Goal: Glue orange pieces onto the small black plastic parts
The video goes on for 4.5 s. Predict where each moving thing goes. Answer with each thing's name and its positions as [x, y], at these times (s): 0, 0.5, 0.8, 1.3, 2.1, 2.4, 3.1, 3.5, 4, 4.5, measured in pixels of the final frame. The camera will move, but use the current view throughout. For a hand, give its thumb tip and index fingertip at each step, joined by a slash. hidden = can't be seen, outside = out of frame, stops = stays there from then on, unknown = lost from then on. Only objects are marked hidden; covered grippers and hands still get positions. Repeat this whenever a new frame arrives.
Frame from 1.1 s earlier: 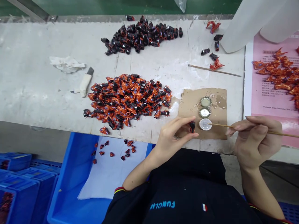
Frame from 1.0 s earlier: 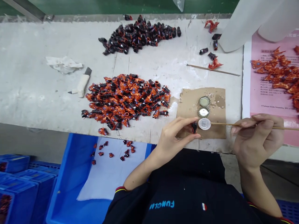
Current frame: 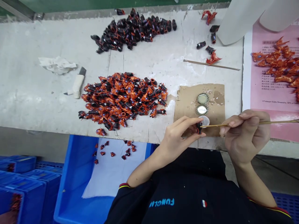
thin wooden glue stick: [252, 123] [247, 124] [247, 124] [260, 127] outside outside outside outside outside outside
small black plastic part: [199, 127] [200, 126] [199, 125] [198, 125] [187, 121] stops
left hand: [205, 135]/[206, 122] [206, 134]/[206, 121] [203, 134]/[205, 120] [203, 132]/[203, 120] [192, 126]/[192, 115] stops
right hand: [252, 118]/[240, 118] [250, 117]/[238, 119] [252, 118]/[241, 121] [274, 129]/[259, 122] outside/[295, 88] outside [287, 94]/[288, 92] [282, 98]/[292, 99] [280, 89]/[293, 93] [290, 90]/[296, 84]

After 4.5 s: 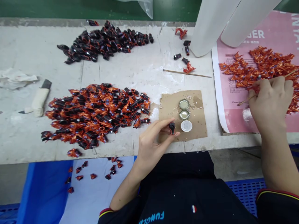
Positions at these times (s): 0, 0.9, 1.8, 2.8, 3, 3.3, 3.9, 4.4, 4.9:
thin wooden glue stick: [267, 88] [250, 108] [242, 117] [211, 145] [209, 144] [206, 141] [207, 142] stops
small black plastic part: [172, 127] [172, 127] [174, 129] [190, 132] [191, 134] [188, 131] stops
orange plastic piece: hidden [232, 103] [228, 106] [193, 133] [194, 134] [187, 134] [188, 136] [191, 134] [188, 136]
left hand: [177, 132]/[176, 121] [177, 133]/[175, 120] [180, 134]/[179, 122] [185, 135]/[197, 127] [192, 140]/[198, 129] [193, 136]/[194, 125] [195, 139]/[192, 127] [193, 137]/[195, 127] [196, 140]/[195, 125]
right hand: [251, 92]/[254, 86] [242, 105]/[234, 106] [226, 110]/[230, 111] [187, 136]/[192, 141] [186, 135]/[191, 140] [185, 135]/[188, 138] [186, 135]/[191, 139] stops

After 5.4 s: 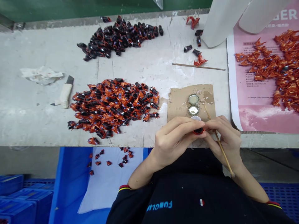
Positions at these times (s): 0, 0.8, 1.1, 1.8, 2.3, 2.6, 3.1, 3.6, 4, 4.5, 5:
thin wooden glue stick: [218, 139] [216, 139] [218, 140] [219, 145] [223, 145] [218, 144] [210, 138] [245, 123] [255, 126] [240, 125] [243, 117]
small black plastic part: [199, 131] [196, 131] [196, 132] [196, 128] [197, 129] [194, 125] [197, 129] hidden hidden hidden hidden
small black plastic part: hidden hidden hidden hidden hidden hidden hidden [130, 41] [140, 44] [164, 123] [184, 129]
left hand: [205, 133]/[206, 128] [207, 141]/[205, 131] [206, 143]/[207, 132] [208, 137]/[203, 128] [205, 143]/[204, 128] [203, 135]/[202, 122] [205, 136]/[206, 124] [123, 59]/[131, 54] [143, 55]/[144, 56] [174, 132]/[165, 125] [193, 138]/[188, 124]
right hand: [196, 130]/[200, 134] [197, 134]/[190, 128] [199, 134]/[192, 134] [197, 131]/[194, 137] [203, 140]/[196, 141] [196, 136]/[191, 136] [193, 132]/[182, 121] [218, 120]/[219, 100] [232, 121]/[217, 114] [216, 122]/[210, 120] [244, 110]/[235, 109]

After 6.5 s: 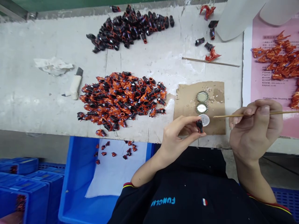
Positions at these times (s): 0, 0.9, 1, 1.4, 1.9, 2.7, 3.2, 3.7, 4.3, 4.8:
thin wooden glue stick: [257, 114] [256, 114] [256, 114] [254, 115] [251, 124] [256, 118] [251, 118] [250, 121] [250, 119] [249, 122]
left hand: [208, 136]/[203, 121] [204, 133]/[202, 119] [204, 133]/[202, 119] [204, 133]/[203, 119] [201, 132]/[198, 118] [207, 137]/[206, 121] [212, 139]/[210, 124] [210, 138]/[208, 122] [211, 140]/[208, 124] [209, 138]/[207, 122]
right hand: [260, 106]/[259, 104] [259, 108]/[257, 102] [258, 106]/[256, 102] [250, 107]/[249, 107] [215, 121]/[224, 107] [276, 105]/[276, 104] [247, 110]/[246, 106] [246, 113]/[245, 110] [247, 110]/[240, 115] [247, 112]/[247, 113]

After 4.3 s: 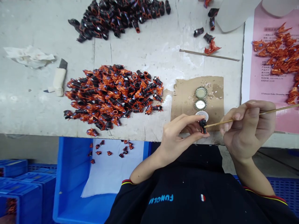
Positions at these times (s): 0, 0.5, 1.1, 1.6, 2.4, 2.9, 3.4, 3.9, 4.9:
thin wooden glue stick: [252, 116] [252, 119] [259, 123] outside [266, 167] [244, 150] [240, 152] [237, 151] [245, 147]
small black plastic part: [203, 126] [202, 125] [202, 125] [193, 119] [219, 124] [224, 130] [217, 130] [217, 130] [218, 134]
orange plastic piece: hidden hidden hidden hidden [228, 141] [223, 131] [216, 133] [217, 133] [223, 138]
left hand: [210, 137]/[208, 121] [209, 136]/[207, 119] [207, 135]/[207, 119] [197, 126]/[199, 111] [216, 128]/[228, 117] [224, 142]/[232, 129] [228, 141]/[226, 127] [221, 136]/[225, 127] [230, 150]/[235, 135]
right hand: [249, 107]/[242, 111] [250, 109]/[250, 109] [276, 119]/[262, 117] [297, 106]/outside [225, 140]/[228, 147] [215, 130]/[219, 137] [215, 132]/[218, 135] [214, 130]/[218, 136] [222, 134]/[216, 136]

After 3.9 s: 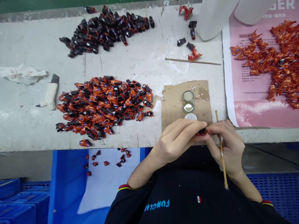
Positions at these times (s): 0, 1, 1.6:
small black plastic part: [202, 131] [199, 136] [194, 125]
orange plastic piece: [203, 134] [203, 138] [200, 128]
left hand: [207, 137]/[208, 128] [210, 150]/[211, 135] [209, 138]/[206, 124]
right hand: [201, 131]/[204, 137] [204, 135]/[197, 137] [198, 130]/[195, 134]

